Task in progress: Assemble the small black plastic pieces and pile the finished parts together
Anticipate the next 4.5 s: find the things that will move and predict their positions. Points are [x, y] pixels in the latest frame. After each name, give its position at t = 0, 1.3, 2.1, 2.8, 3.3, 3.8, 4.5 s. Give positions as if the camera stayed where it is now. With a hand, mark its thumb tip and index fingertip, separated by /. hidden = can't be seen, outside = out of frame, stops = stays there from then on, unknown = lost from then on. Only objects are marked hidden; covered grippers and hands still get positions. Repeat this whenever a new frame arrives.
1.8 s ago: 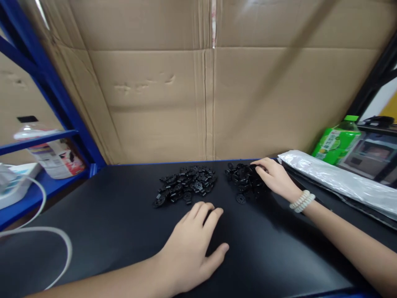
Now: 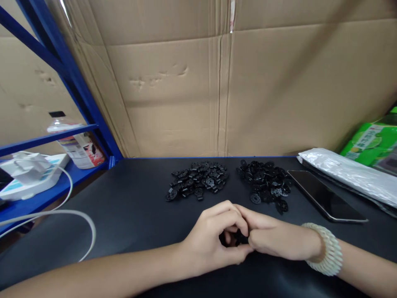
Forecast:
small black plastic piece: hidden hidden hidden [226, 205] [237, 211] [238, 218] [237, 224]
left hand: [252, 249]/[249, 242] [230, 237]/[246, 221] [230, 243]/[232, 210] [225, 222]/[237, 230] [236, 233]/[247, 237] [243, 229]/[243, 209] [242, 234]/[246, 223]
right hand: [252, 245]/[232, 233] [272, 176]/[261, 159] [266, 185]/[257, 193] [256, 197]/[249, 198] [238, 211]/[235, 214] [239, 215]/[238, 203] [238, 223]/[227, 215]

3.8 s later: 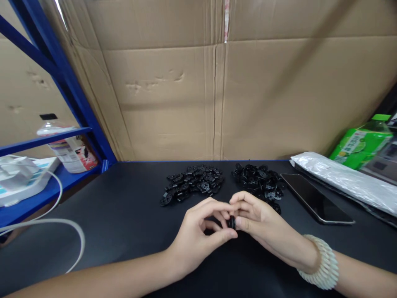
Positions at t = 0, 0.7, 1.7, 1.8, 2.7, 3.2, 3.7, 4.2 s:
small black plastic piece: [232, 223] [231, 229] [233, 245] [233, 246] [240, 232] hidden hidden hidden
left hand: [236, 234]/[237, 214] [236, 239]/[240, 228] [237, 255]/[241, 248] [236, 256]/[241, 249] [223, 226]/[226, 233] [225, 223]/[220, 224] [229, 244]/[226, 208] [222, 228]/[221, 225]
right hand: [233, 220]/[232, 207] [232, 228]/[221, 219] [241, 249]/[210, 219] [240, 248]/[211, 215] [241, 241]/[217, 198] [255, 198]/[248, 176] [262, 183]/[263, 202] [251, 188]/[246, 193]

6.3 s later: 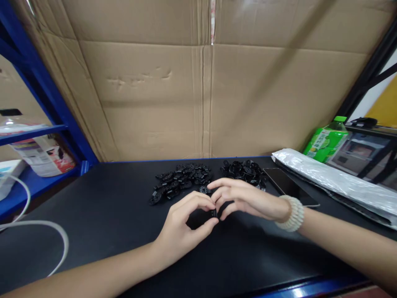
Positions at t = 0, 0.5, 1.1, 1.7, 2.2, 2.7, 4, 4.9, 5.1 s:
small black plastic piece: [213, 213] [221, 220] [219, 225] [219, 227] [228, 212] hidden hidden hidden hidden
small black plastic piece: [204, 190] [204, 190] [204, 190] [204, 190] [204, 190] [207, 190] [224, 225] [232, 218] [231, 204]
left hand: [214, 218]/[217, 214] [222, 226]/[227, 220] [219, 231]/[228, 228] [217, 230]/[225, 230] [212, 209]/[218, 209] [210, 216]/[216, 198] [225, 230]/[234, 224] [218, 231]/[220, 238] [214, 226]/[225, 226]
right hand: [220, 197]/[208, 190] [229, 233]/[206, 213] [231, 234]/[212, 217] [228, 235]/[213, 217] [234, 227]/[213, 207] [253, 183]/[233, 172] [231, 236]/[217, 222] [235, 226]/[218, 208] [236, 211]/[222, 196]

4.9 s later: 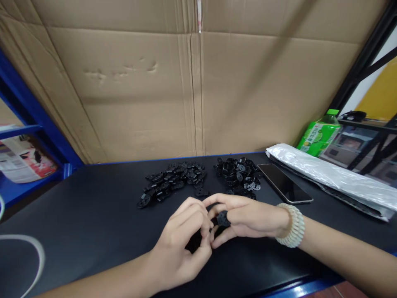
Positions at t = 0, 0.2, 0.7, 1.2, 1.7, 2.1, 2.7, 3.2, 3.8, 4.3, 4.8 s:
small black plastic piece: [223, 219] [222, 204] hidden hidden hidden hidden hidden hidden hidden hidden hidden
small black plastic piece: hidden hidden hidden hidden [194, 209] [201, 206] [211, 223] [215, 230] [216, 229] [221, 227] [221, 222]
left hand: [207, 234]/[209, 243] [203, 229]/[214, 230] [201, 218]/[210, 199] [199, 214]/[204, 205] [197, 210]/[202, 208] [201, 210]/[207, 203] [211, 228]/[215, 218] [221, 234]/[223, 232] [218, 233]/[223, 234] [213, 228]/[221, 238] [209, 230]/[217, 242]
right hand: [225, 229]/[207, 211] [226, 212]/[211, 196] [240, 174]/[225, 166] [211, 195]/[200, 190] [247, 155]/[245, 155] [242, 158]/[244, 161] [213, 231]/[198, 214] [224, 242]/[202, 222] [221, 243]/[201, 216] [213, 240]/[201, 228] [214, 228]/[200, 220]

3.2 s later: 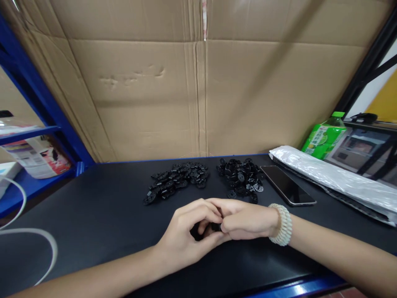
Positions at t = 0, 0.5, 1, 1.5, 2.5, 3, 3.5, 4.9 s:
small black plastic piece: [216, 227] [217, 226] [223, 225] [222, 220] hidden hidden hidden hidden
small black plastic piece: hidden hidden hidden hidden hidden hidden [207, 212] [216, 221]
left hand: [222, 231]/[225, 229] [220, 230]/[225, 230] [215, 225]/[222, 235] [211, 227]/[218, 238] [214, 229]/[222, 230] [209, 228]/[212, 198] [202, 215]/[203, 213] [217, 228]/[216, 228]
right hand: [225, 238]/[205, 218] [222, 239]/[204, 213] [215, 237]/[204, 224] [216, 225]/[203, 217] [243, 156]/[234, 161] [248, 157]/[233, 150] [214, 214]/[208, 207] [219, 231]/[203, 213]

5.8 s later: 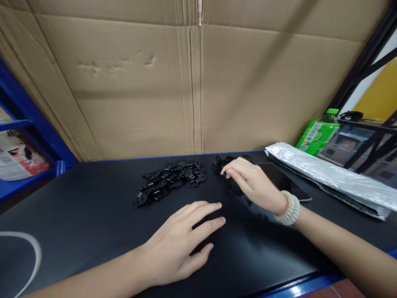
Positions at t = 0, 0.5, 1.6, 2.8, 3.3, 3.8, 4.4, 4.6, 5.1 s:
small black plastic piece: hidden hidden hidden [200, 218] [206, 223] [208, 225] [211, 227] [210, 225] [212, 200]
left hand: [207, 241]/[227, 224] [208, 238]/[226, 224] [204, 231]/[204, 207] [210, 227]/[209, 215] [214, 235]/[213, 220] [219, 235]/[221, 221] [219, 232]/[222, 229] [213, 227]/[215, 228] [199, 208]/[202, 203]
right hand: [230, 171]/[224, 177] [243, 149]/[236, 149] [212, 196]/[209, 218] [209, 207]/[200, 205] [209, 235]/[194, 220] [219, 239]/[192, 220] [220, 240]/[200, 222] [220, 238]/[202, 220] [222, 213]/[202, 193]

